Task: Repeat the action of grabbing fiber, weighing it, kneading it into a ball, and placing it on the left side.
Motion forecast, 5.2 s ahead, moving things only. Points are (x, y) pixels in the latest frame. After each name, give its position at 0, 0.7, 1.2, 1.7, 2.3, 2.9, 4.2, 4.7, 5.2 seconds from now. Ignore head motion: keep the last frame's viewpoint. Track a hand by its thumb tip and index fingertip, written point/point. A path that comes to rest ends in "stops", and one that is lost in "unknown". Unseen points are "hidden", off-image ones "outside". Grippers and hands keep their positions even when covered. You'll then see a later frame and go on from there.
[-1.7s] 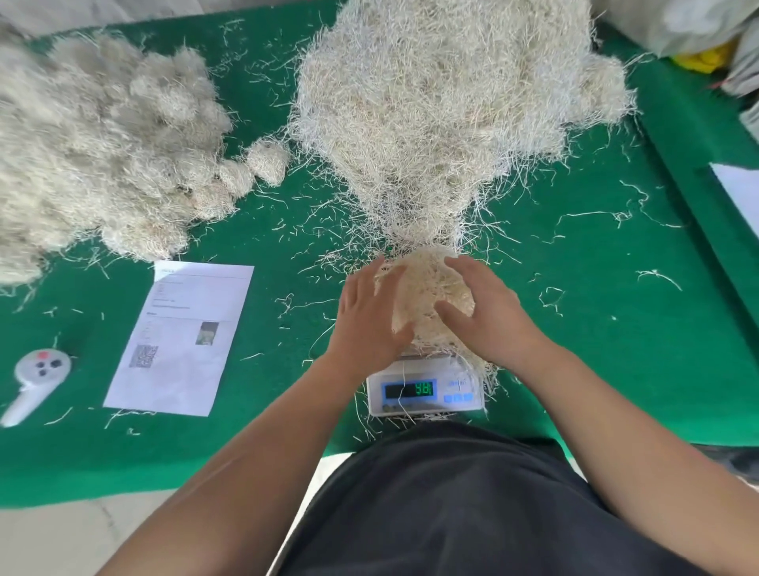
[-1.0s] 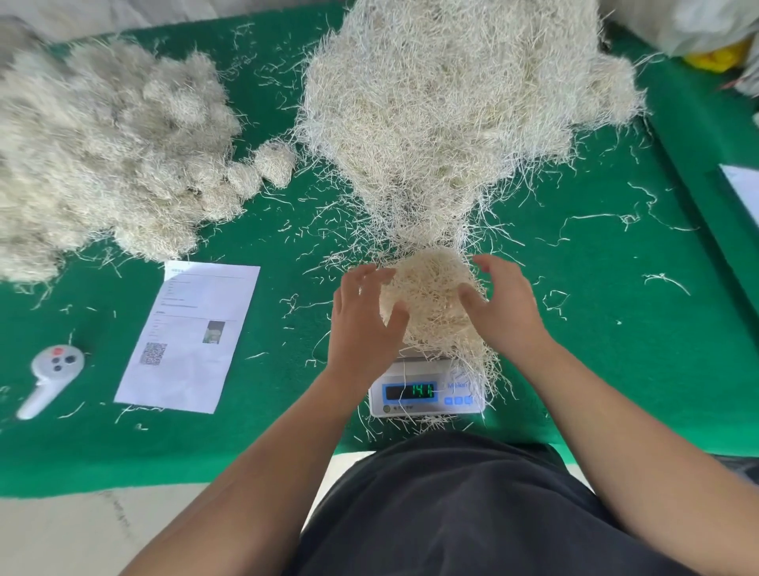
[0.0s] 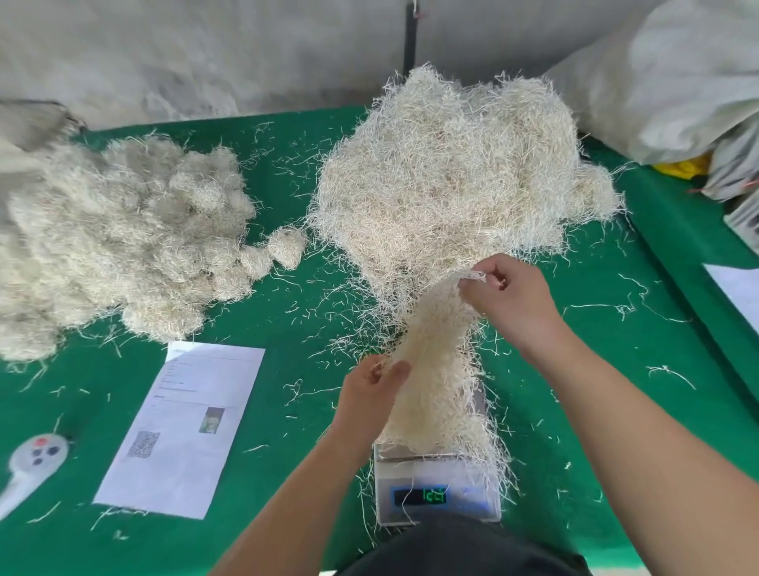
white fiber ball: (434, 380) (441, 378) (439, 384) (440, 388) (447, 396) (447, 391) (452, 403) (448, 400) (447, 394)
loose white fiber tuft: hidden hidden (453, 314) (444, 320) (444, 317) (462, 308) (478, 255) (474, 202) (422, 284)
left hand: (407, 360)/(398, 367) (425, 317)/(398, 297) (424, 357)/(410, 335) (412, 333)/(391, 316) (388, 324)/(417, 324) (401, 360)/(408, 373) (441, 363)/(420, 393) (430, 376)/(416, 395) (434, 391)/(409, 340)
right hand: (464, 283)/(468, 281) (432, 334)/(434, 351) (482, 300)/(486, 300) (478, 303)/(472, 287) (478, 282)/(450, 283) (496, 270)/(486, 273) (508, 198)/(507, 201) (481, 176)/(494, 161) (452, 320)/(450, 302)

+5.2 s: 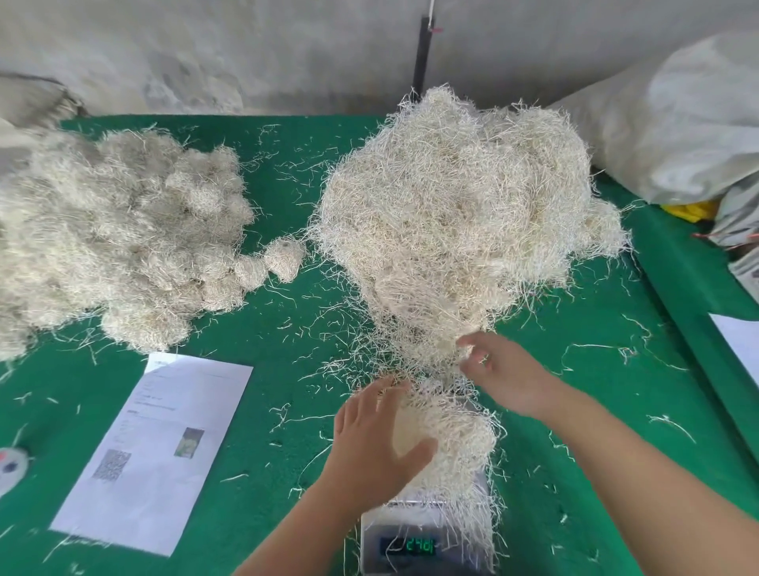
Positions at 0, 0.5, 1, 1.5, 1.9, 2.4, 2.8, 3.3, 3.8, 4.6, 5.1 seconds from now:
white fiber ball: (447, 444) (431, 433) (433, 445) (433, 445) (429, 446) (408, 367) (443, 274) (479, 262) (481, 226) (453, 266) (471, 271)
left hand: (434, 439)/(410, 379) (412, 446)/(398, 384) (406, 426)/(407, 379) (407, 435)/(415, 392) (410, 440)/(406, 389) (416, 349)/(415, 351) (456, 244)/(447, 227) (460, 162)/(467, 183) (458, 106)/(489, 190) (426, 193)/(487, 191) (495, 218)/(443, 130)
right hand: (457, 361)/(454, 339) (451, 453)/(457, 388) (446, 446)/(453, 388) (448, 457)/(458, 390) (441, 477)/(458, 400) (411, 406)/(424, 340) (456, 253)/(436, 240) (522, 189)/(530, 253) (508, 134)/(416, 156) (432, 203)/(435, 122) (498, 202)/(448, 227)

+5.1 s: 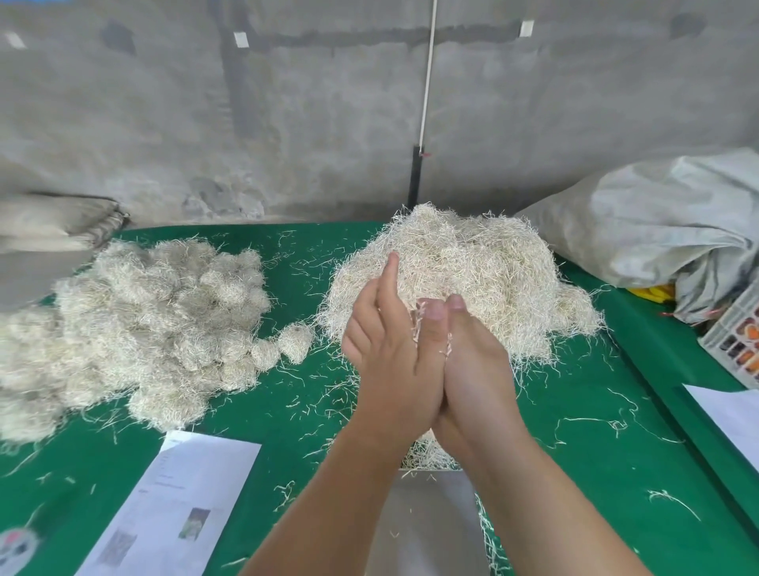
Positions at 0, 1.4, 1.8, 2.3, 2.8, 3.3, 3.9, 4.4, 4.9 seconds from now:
white fiber ball: (429, 338) (394, 340) (296, 322) (280, 325) (267, 328) stops
white fiber ball: hidden hidden hidden hidden (425, 415) (408, 375) (380, 362) (388, 379) (420, 413)
left hand: (438, 304)/(405, 253) (403, 311)/(420, 315) (302, 328)/(285, 294) (294, 340)/(290, 311) (419, 442)/(410, 421) (416, 380)/(397, 387) (381, 351)/(368, 341) (362, 335)/(387, 339) (398, 378)/(427, 392)
right hand: (446, 294)/(414, 311) (408, 302)/(395, 289) (373, 339)/(379, 319) (419, 388)/(425, 370) (448, 454)/(447, 428) (421, 421)/(424, 389) (434, 395)/(427, 376) (447, 394)/(437, 376) (414, 379)/(411, 378)

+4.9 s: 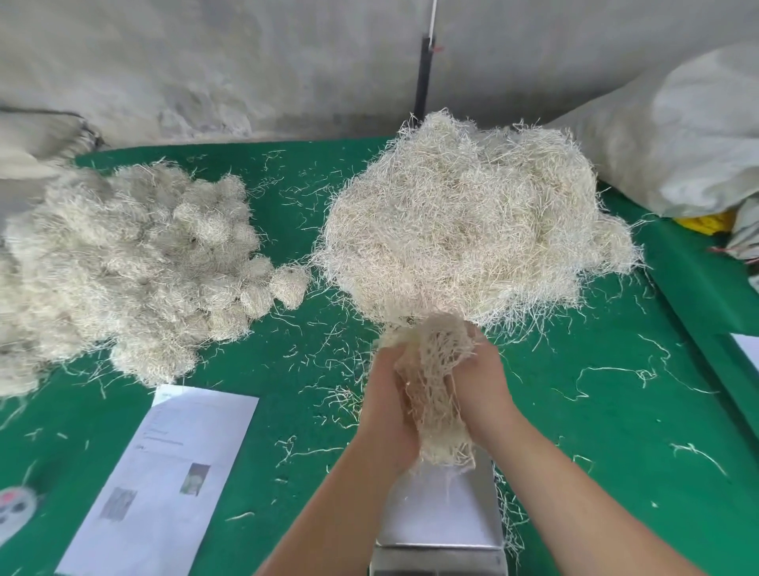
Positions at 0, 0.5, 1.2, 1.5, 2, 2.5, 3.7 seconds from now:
white fiber ball: (434, 382) (406, 442) (390, 420) (415, 422) (426, 452) (442, 473) (448, 467)
left hand: (408, 343)/(443, 356) (402, 405)/(421, 410) (373, 381)/(383, 376) (390, 397)/(415, 393) (392, 444)/(377, 427) (398, 458)/(386, 415) (475, 474)/(404, 409)
right hand: (428, 344)/(425, 344) (420, 450)/(419, 372) (418, 419)/(406, 426) (432, 408)/(429, 377) (449, 447)/(467, 419) (467, 455)/(486, 406) (471, 497)/(488, 431)

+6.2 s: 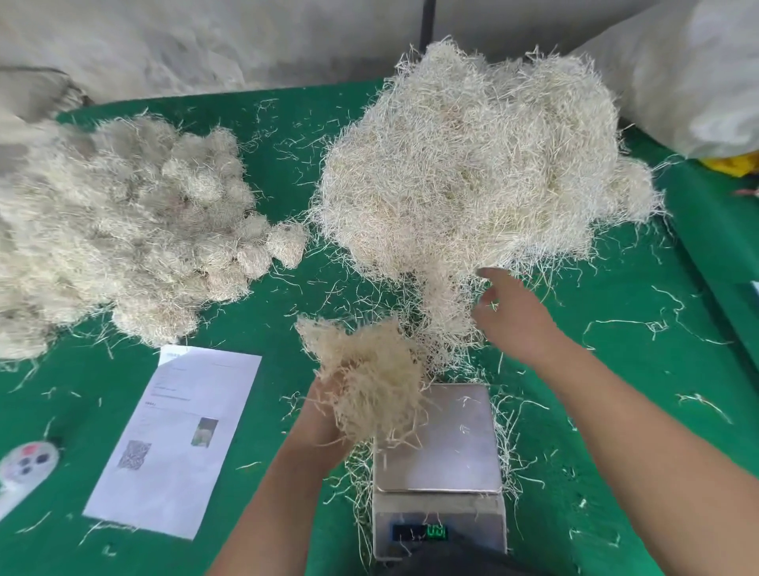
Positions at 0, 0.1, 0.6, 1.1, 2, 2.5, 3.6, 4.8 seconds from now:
white fiber ball: (371, 378) (383, 353) (427, 422) (433, 434) (433, 434) (419, 420) (568, 300) (546, 300)
left hand: (354, 393)/(355, 377) (387, 370)/(399, 364) (395, 412)/(363, 393) (354, 388)/(346, 375) (408, 444)/(411, 415) (433, 412)/(415, 397) (571, 219)/(655, 255) (548, 255)/(586, 283)
right hand: (465, 305)/(474, 266) (429, 330)/(436, 290) (443, 393)/(465, 369) (480, 412)/(504, 364) (452, 463)/(462, 404) (422, 441)/(421, 395) (644, 222)/(561, 219) (564, 261)/(518, 296)

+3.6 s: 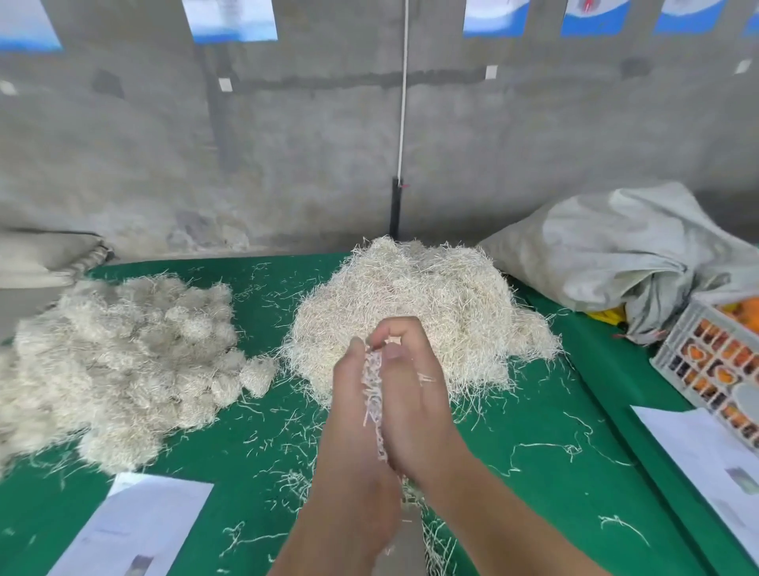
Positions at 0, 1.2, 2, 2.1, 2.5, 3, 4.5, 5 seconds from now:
white fiber ball: (375, 386) (399, 398) (397, 402) (395, 405) (360, 407) (275, 373) (272, 321) (272, 321)
left hand: (371, 346)/(410, 363) (383, 367)/(416, 386) (391, 363)/(411, 379) (394, 368)/(423, 387) (348, 362)/(374, 389) (298, 368)/(266, 353) (377, 453)/(366, 443) (405, 394)/(406, 418)
right hand: (382, 346)/(355, 345) (386, 369)/(370, 391) (390, 356)/(386, 404) (387, 360)/(389, 407) (361, 380)/(341, 369) (335, 402)/(334, 395) (421, 441)/(408, 424) (387, 459)/(374, 451)

